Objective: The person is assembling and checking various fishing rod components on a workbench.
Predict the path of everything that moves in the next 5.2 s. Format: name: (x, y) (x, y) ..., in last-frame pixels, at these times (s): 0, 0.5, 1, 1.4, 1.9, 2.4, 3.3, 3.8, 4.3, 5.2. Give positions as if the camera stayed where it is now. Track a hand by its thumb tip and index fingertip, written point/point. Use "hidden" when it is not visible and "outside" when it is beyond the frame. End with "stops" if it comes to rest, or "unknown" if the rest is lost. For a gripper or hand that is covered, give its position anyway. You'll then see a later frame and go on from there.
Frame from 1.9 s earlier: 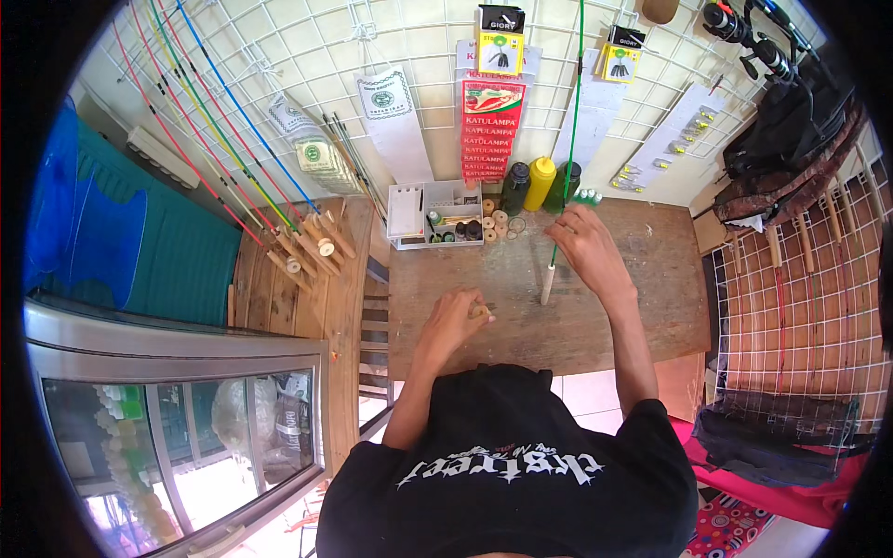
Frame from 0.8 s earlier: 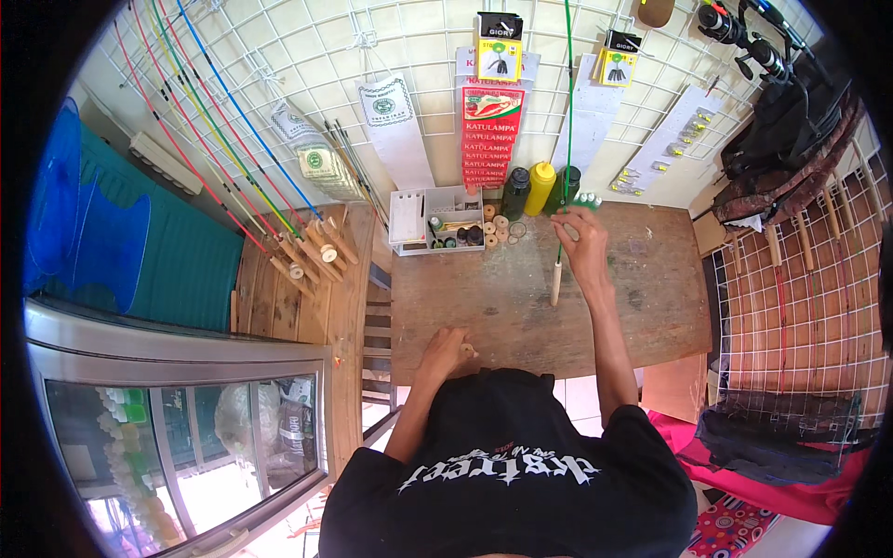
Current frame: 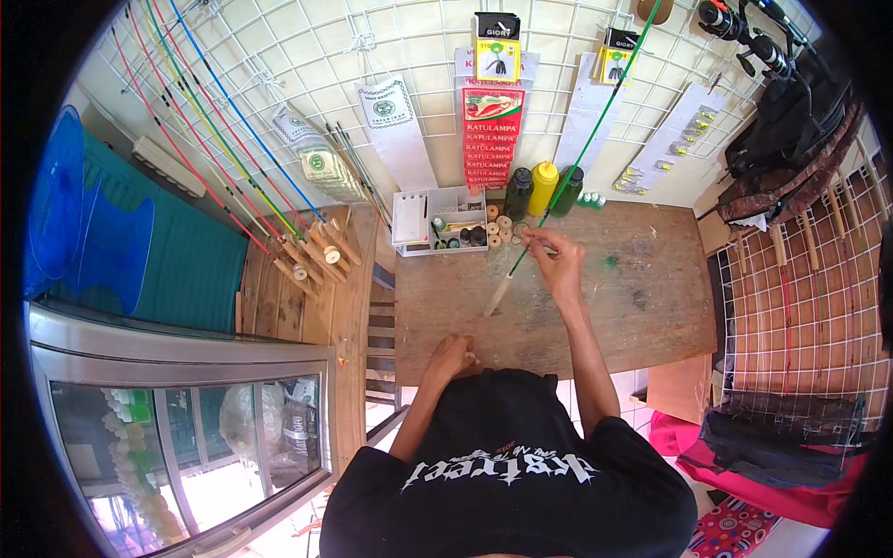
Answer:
green fishing rod with wooden handle: (578, 160) (553, 157) (511, 145) (516, 143) (512, 150) (513, 176) stops
small wooden line spool: (472, 360) (478, 356) (486, 353) (487, 350) (489, 347) (480, 330) (469, 297) (493, 319) (480, 280) (504, 320)
left hand: (475, 362)/(467, 351) (485, 359)/(476, 347) (492, 358)/(485, 348) unknown
right hand: (536, 240)/(529, 229) (519, 251)/(514, 240) (507, 251)/(502, 240) (509, 245)/(504, 234) (517, 258)/(501, 238) (500, 332)/(484, 319) (490, 323)/(490, 315) (505, 308)/(505, 300) (503, 306)/(499, 297) (521, 261)/(521, 259)

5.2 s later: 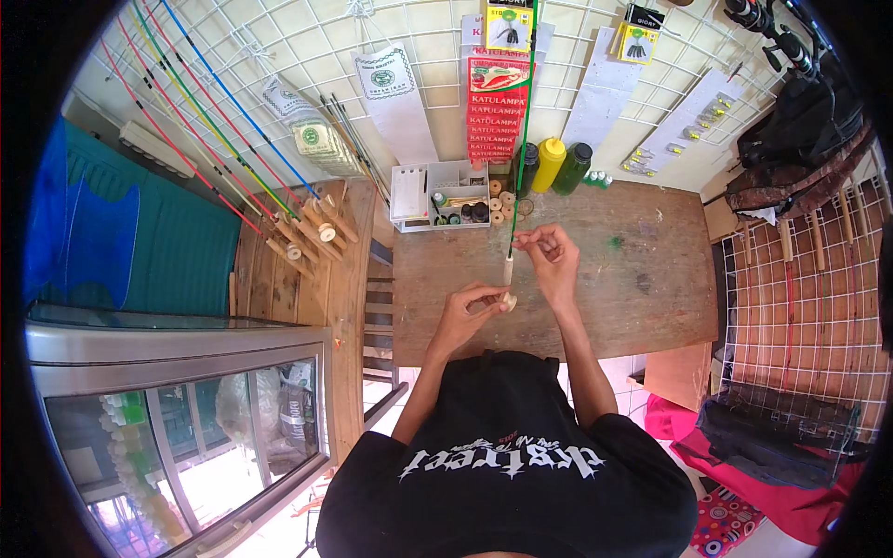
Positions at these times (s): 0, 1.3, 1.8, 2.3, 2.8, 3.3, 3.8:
green fishing rod with wooden handle: (523, 153) (523, 153) (523, 153) (490, 156) (471, 154) (474, 152) (525, 151)
small wooden line spool: (507, 301) (486, 311) (494, 288) (501, 283) (499, 281) (500, 278) (508, 279)
left hand: (503, 308)/(505, 290) (483, 321)/(484, 297) (493, 284)/(489, 287) (498, 273)/(492, 288) (497, 269)/(493, 288) (498, 257)/(500, 246) (510, 257)/(513, 248)
right hand: (526, 241)/(527, 239) (541, 226)/(547, 224) (523, 253)/(530, 246) (509, 272)/(513, 257) (498, 290)/(504, 274) (502, 287)/(505, 271) (510, 287)/(514, 271)

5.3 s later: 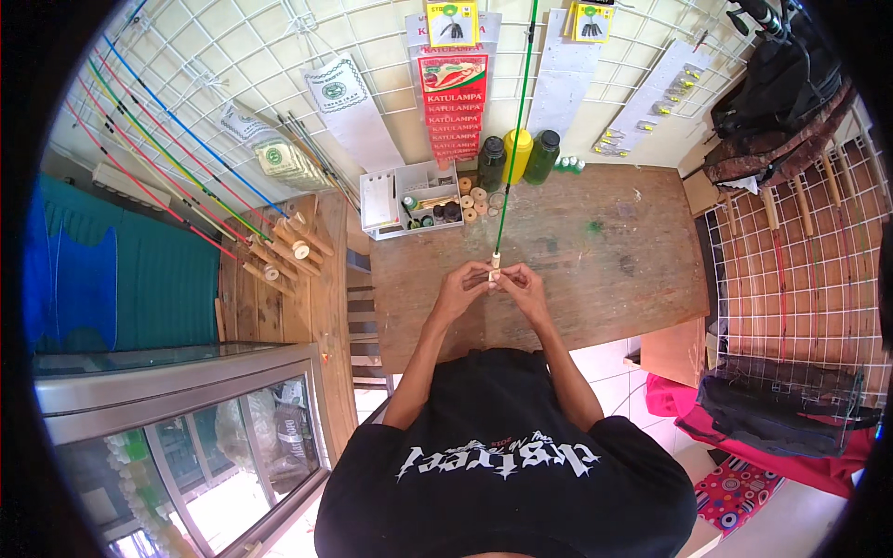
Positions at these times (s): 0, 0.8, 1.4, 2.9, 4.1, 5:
right hand: (497, 276)/(500, 274) (588, 251)/(603, 242) (572, 252)/(577, 253) (501, 285)/(502, 264) (497, 281)/(506, 262) (496, 275)/(496, 255)

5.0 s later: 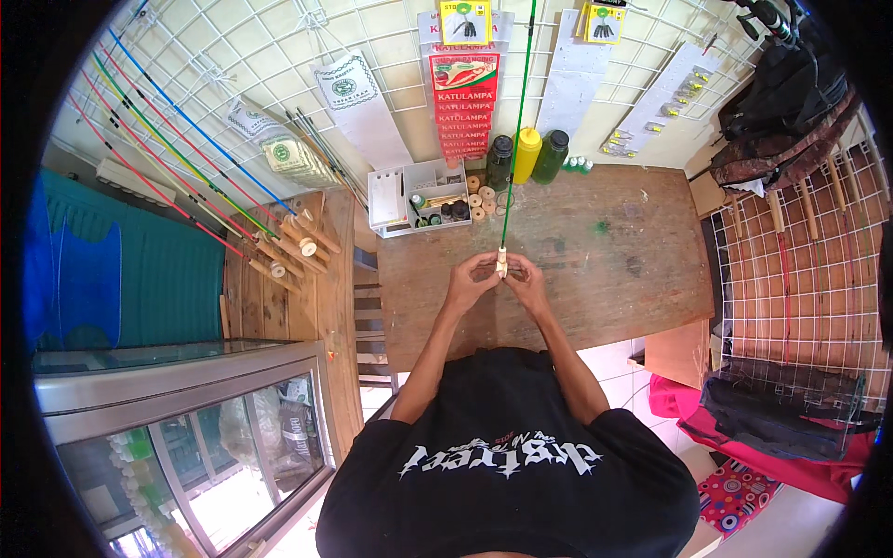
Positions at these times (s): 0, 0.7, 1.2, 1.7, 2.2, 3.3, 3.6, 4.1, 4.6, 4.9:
green fishing rod with wooden handle: (515, 156) (525, 155) (523, 154) (531, 153) (523, 153) (541, 157) (554, 156) stops
left hand: (499, 274)/(498, 255) (498, 278)/(497, 254) (496, 280)/(497, 254) (502, 254)/(511, 254) (500, 248)/(509, 251) (499, 271)/(497, 272) (500, 281)/(495, 276) (502, 291)/(500, 274) stops

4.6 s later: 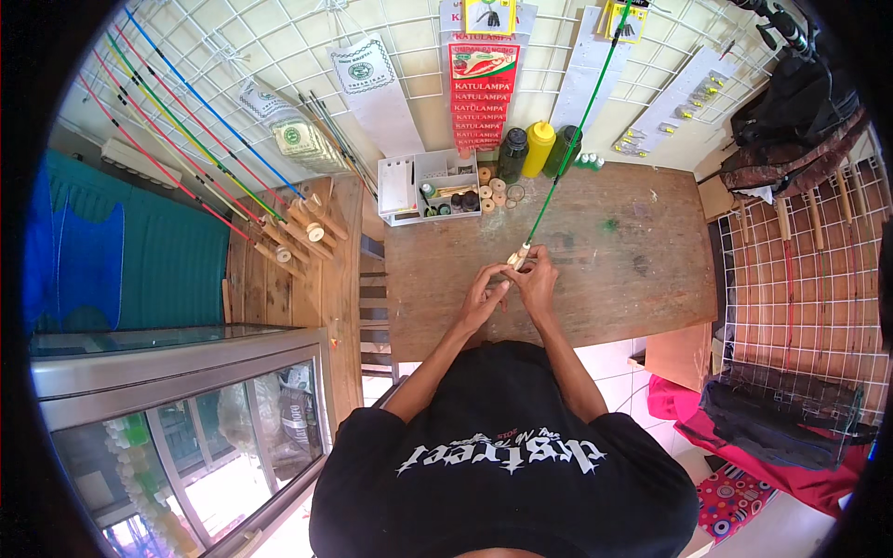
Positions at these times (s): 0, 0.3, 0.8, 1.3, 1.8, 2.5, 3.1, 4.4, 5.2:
green fishing rod with wooden handle: (567, 153) (566, 154) (561, 149) (559, 150) (552, 149) (548, 150) (561, 152) (551, 150) (545, 151)
left hand: (506, 286)/(509, 269) (509, 288)/(511, 267) (509, 245)/(508, 238) (506, 245)/(509, 251) (517, 271)/(504, 262) (510, 271)/(503, 267) (510, 272)/(500, 271) (512, 268)/(506, 257) (509, 272)/(504, 262)

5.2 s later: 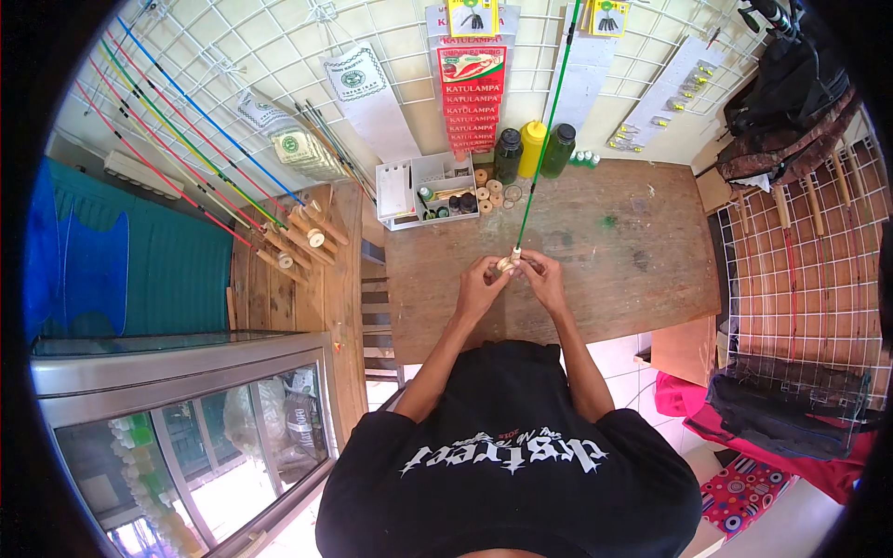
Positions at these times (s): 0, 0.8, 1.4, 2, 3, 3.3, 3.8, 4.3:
green fishing rod with wooden handle: (540, 151) (528, 148) (494, 119) (473, 114) (365, 127) (390, 108) (271, 81) (190, 74)
left hand: (509, 272)/(503, 262) (508, 270)/(500, 259) (504, 232)/(496, 214) (471, 258)/(466, 249) (443, 299)/(432, 286) (446, 295)/(435, 280) (332, 247)/(320, 235) (245, 209)/(238, 199)
right hand: (518, 262)/(514, 252) (520, 251)/(518, 233) (500, 270)/(503, 256) (478, 286)/(474, 277) (459, 307)/(455, 302) (460, 305)/(456, 299) (372, 266)/(363, 260) (294, 237)/(284, 229)

